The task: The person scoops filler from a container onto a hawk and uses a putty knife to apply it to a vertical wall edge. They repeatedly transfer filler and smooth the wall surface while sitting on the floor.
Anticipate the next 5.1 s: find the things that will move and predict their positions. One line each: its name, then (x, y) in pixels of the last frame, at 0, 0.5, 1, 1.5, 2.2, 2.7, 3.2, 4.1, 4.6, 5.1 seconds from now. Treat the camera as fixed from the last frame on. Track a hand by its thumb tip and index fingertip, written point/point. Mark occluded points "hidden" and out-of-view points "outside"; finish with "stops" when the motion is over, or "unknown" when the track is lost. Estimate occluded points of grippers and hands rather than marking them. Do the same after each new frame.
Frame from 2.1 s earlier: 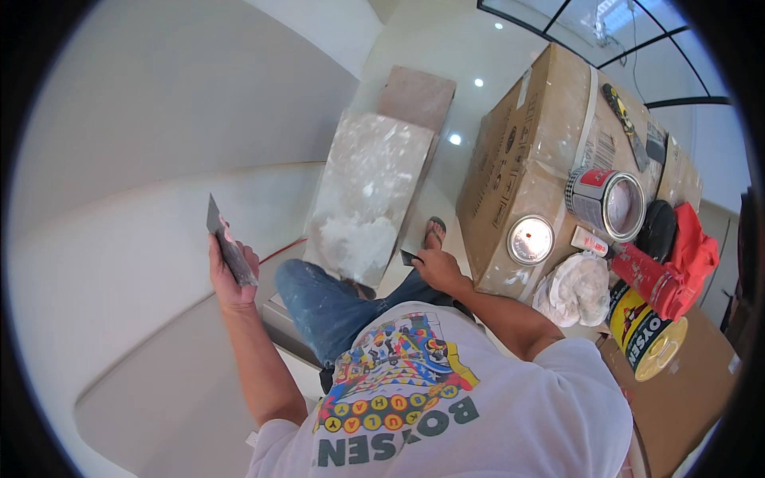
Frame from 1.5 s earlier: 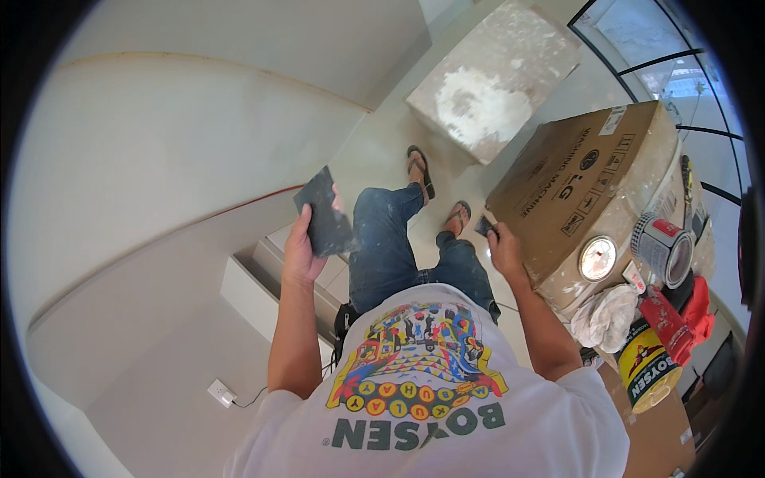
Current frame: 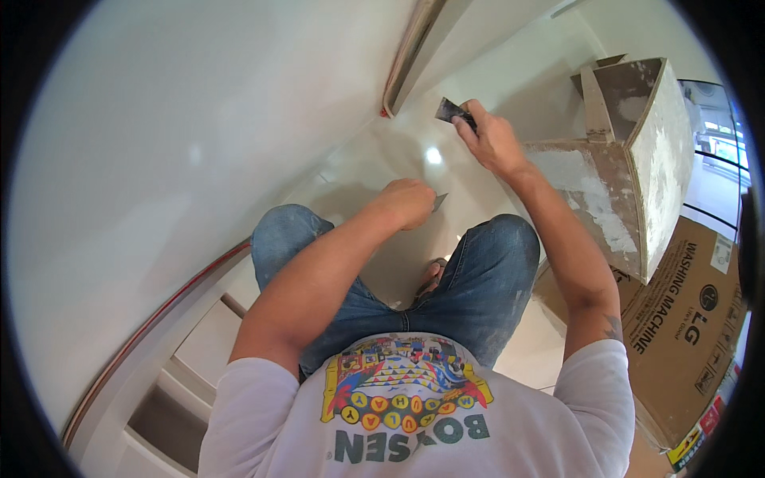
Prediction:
wide rectangular metal scraper blade: (439, 202) (395, 196) (406, 198) (410, 194) (411, 190) (455, 157) (473, 237) (439, 233) (436, 233) (449, 165)
narrow black putty knife: (454, 114) (420, 107) (422, 96) (427, 94) (456, 100) (506, 161) (428, 128) (400, 101) (403, 99) (522, 150)
left hand: (431, 208)/(422, 205) (404, 188)/(395, 186) (412, 185)/(406, 184) (413, 180)/(409, 180) (419, 181)/(409, 178) (438, 128)/(452, 136) (477, 194)/(497, 203) (440, 196)/(454, 208) (437, 200)/(451, 208) (433, 134)/(462, 149)
right hand: (455, 120)/(465, 116) (420, 111)/(433, 116) (421, 102)/(432, 108) (428, 98)/(441, 105) (449, 103)/(461, 111) (509, 142)/(489, 163) (435, 139)/(432, 132) (412, 102)/(404, 93) (416, 99)/(411, 88) (500, 162)/(500, 143)

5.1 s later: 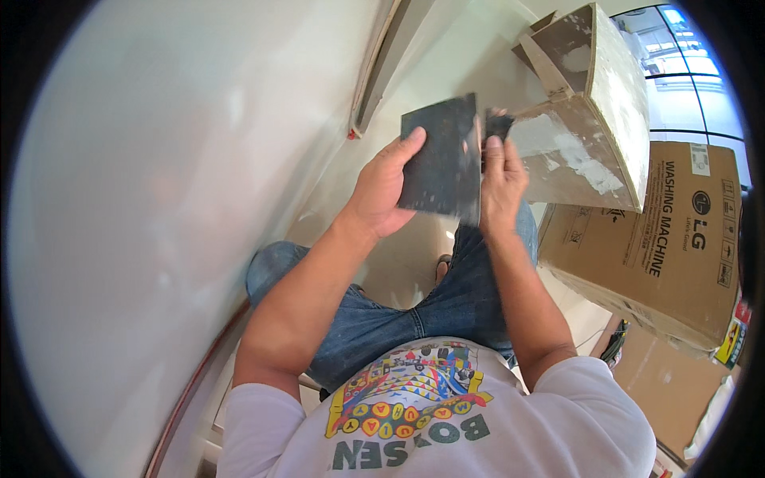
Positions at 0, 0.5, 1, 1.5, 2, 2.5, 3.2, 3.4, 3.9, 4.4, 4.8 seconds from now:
wide rectangular metal scraper blade: (441, 159) (466, 191) (465, 212) (464, 226) (466, 230) (443, 144) (425, 140) (439, 160) (404, 214) (393, 215) (394, 210)
narrow black putty knife: (497, 128) (415, 140) (386, 136) (373, 123) (377, 112) (410, 129) (475, 168) (467, 145) (431, 136) (388, 144) (381, 141)
left hand: (419, 134)/(447, 141) (446, 151)/(473, 154) (456, 171)/(474, 177) (460, 186)/(476, 197) (464, 190)/(479, 201) (420, 126)/(447, 124) (408, 127)/(416, 124) (434, 151)/(431, 160) (400, 212)/(391, 216) (385, 220)/(378, 224) (386, 220)/(382, 221)
right hand: (481, 145)/(476, 128) (450, 165)/(434, 147) (390, 143)/(380, 153) (379, 123)/(371, 137) (387, 107)/(378, 123) (509, 132)/(511, 106) (492, 169)/(491, 192) (484, 149)/(484, 174) (439, 135)/(443, 147) (388, 150)/(394, 148) (384, 146)/(388, 143)

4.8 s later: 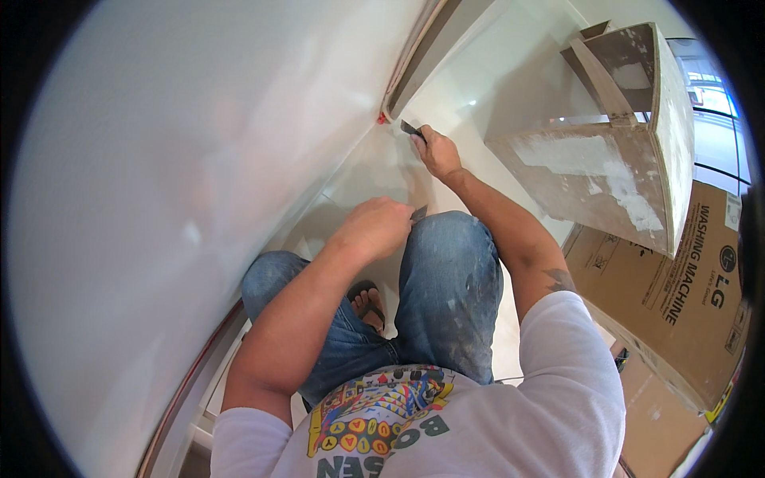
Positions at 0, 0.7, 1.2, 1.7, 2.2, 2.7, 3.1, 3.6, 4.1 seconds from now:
wide rectangular metal scraper blade: (418, 214) (412, 217) (412, 216) (414, 215) (414, 215) (413, 165) (427, 165) (436, 186) (471, 229)
narrow black putty knife: (412, 130) (406, 122) (402, 123) (405, 120) (407, 116) (475, 130) (470, 167) (462, 158) (431, 179)
left hand: (408, 224)/(403, 224) (400, 225)/(396, 224) (402, 225)/(397, 224) (405, 225)/(400, 222) (406, 224)/(401, 222) (405, 145)/(408, 145) (412, 135)/(428, 136) (416, 166)/(429, 183) (461, 194)/(465, 210)
right hand: (415, 137)/(420, 133) (408, 130)/(416, 130) (405, 131)/(412, 133) (411, 126)/(415, 125) (415, 121)/(419, 120) (476, 124)/(468, 151) (467, 151)/(467, 179) (474, 157)/(436, 170) (484, 189)/(432, 194)

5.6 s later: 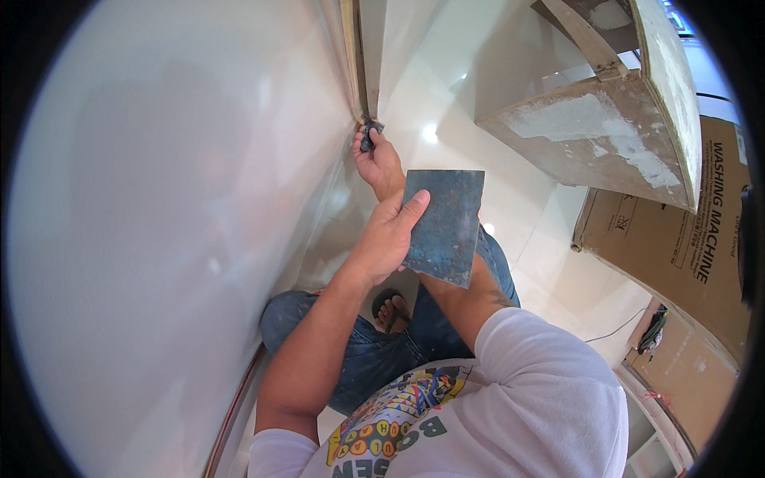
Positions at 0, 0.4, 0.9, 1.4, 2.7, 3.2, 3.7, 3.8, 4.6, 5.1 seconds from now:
wide rectangular metal scraper blade: (443, 226) (445, 229) (421, 195) (459, 233) (449, 241) (454, 241) (450, 235) (449, 229) (454, 230) (462, 220)
narrow black putty knife: (369, 135) (370, 132) (476, 158) (431, 159) (392, 141) (386, 114) (407, 118) (420, 124) (504, 232) (538, 222)
red and tan flexible strip: (351, 60) (393, 55) (429, 65) (406, 60) (352, 69) stops
left hand: (424, 189)/(439, 202) (427, 195)/(441, 203) (395, 175)/(412, 180) (433, 192)/(457, 192) (428, 205)/(454, 204) (442, 207)/(465, 211) (433, 198)/(457, 199) (428, 190)/(454, 189) (432, 196)/(474, 186) (445, 192)/(473, 186)
right hand: (373, 129)/(368, 125) (374, 134)/(370, 126) (472, 182)/(470, 157) (451, 186)/(443, 175) (405, 151)/(398, 144) (408, 116)/(394, 109) (422, 122)/(418, 118) (441, 129)/(432, 121) (501, 236)/(497, 234) (536, 233)/(538, 239)

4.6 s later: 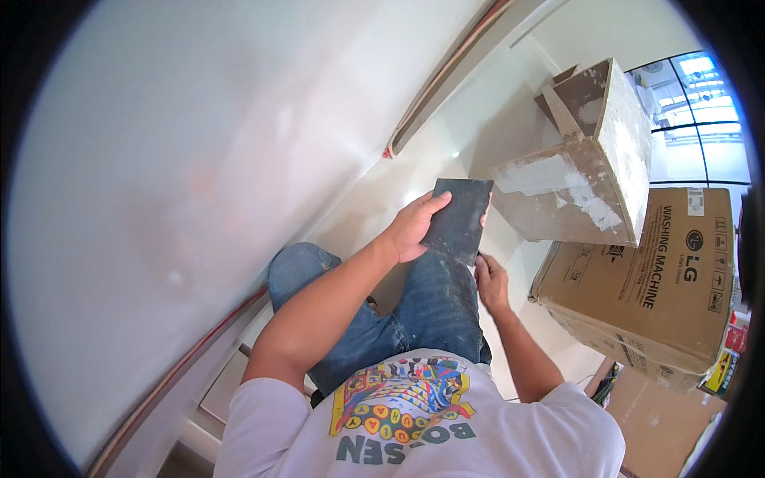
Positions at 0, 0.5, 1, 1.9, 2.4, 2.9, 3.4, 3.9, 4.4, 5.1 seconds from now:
wide rectangular metal scraper blade: (458, 220) (461, 220) (443, 226) (410, 250) (415, 226) (418, 240) (422, 214) (436, 224) (438, 230) (437, 231)
narrow black putty knife: (479, 257) (509, 245) (478, 229) (413, 151) (445, 166) (409, 152) (471, 167) (410, 174) (391, 159) (397, 163)
left hand: (451, 190)/(475, 194) (455, 195)/(472, 198) (446, 206)/(441, 206) (421, 234)/(415, 237) (417, 207)/(413, 208) (422, 218)/(417, 219) (420, 190)/(419, 195) (432, 191)/(442, 195) (438, 201)/(445, 206) (438, 204)/(446, 209)
right hand: (477, 259)/(473, 259) (508, 252)/(508, 259) (485, 226)/(491, 228) (418, 154)/(425, 156) (446, 165)/(447, 177) (411, 154)/(419, 156) (474, 167)/(469, 177) (420, 180)/(407, 175) (395, 156)/(389, 150) (399, 162)/(393, 159)

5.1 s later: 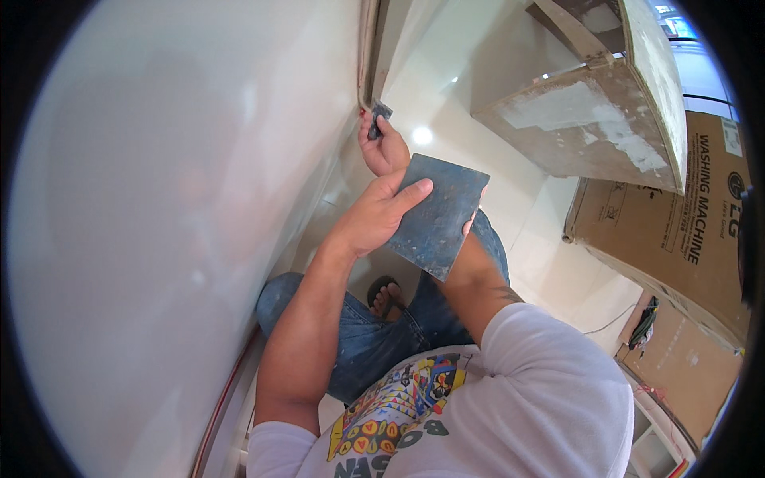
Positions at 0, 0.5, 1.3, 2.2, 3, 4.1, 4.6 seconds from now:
wide rectangular metal scraper blade: (436, 215) (438, 218) (438, 218) (441, 217) (442, 221) (462, 186) (504, 252)
narrow black putty knife: (379, 119) (377, 125) (381, 127) (386, 133) (393, 115) (495, 161) (527, 164)
left hand: (429, 183)/(443, 180) (430, 182)/(443, 182) (432, 182)/(442, 182) (437, 185)/(448, 185) (440, 190)/(448, 192) (436, 167)/(459, 161) (502, 214)/(517, 215)
right hand: (381, 119)/(374, 116) (381, 119)/(370, 122) (382, 122)/(373, 121) (387, 129)/(379, 133) (404, 115)/(397, 121) (512, 189)/(510, 164) (542, 188)/(539, 171)

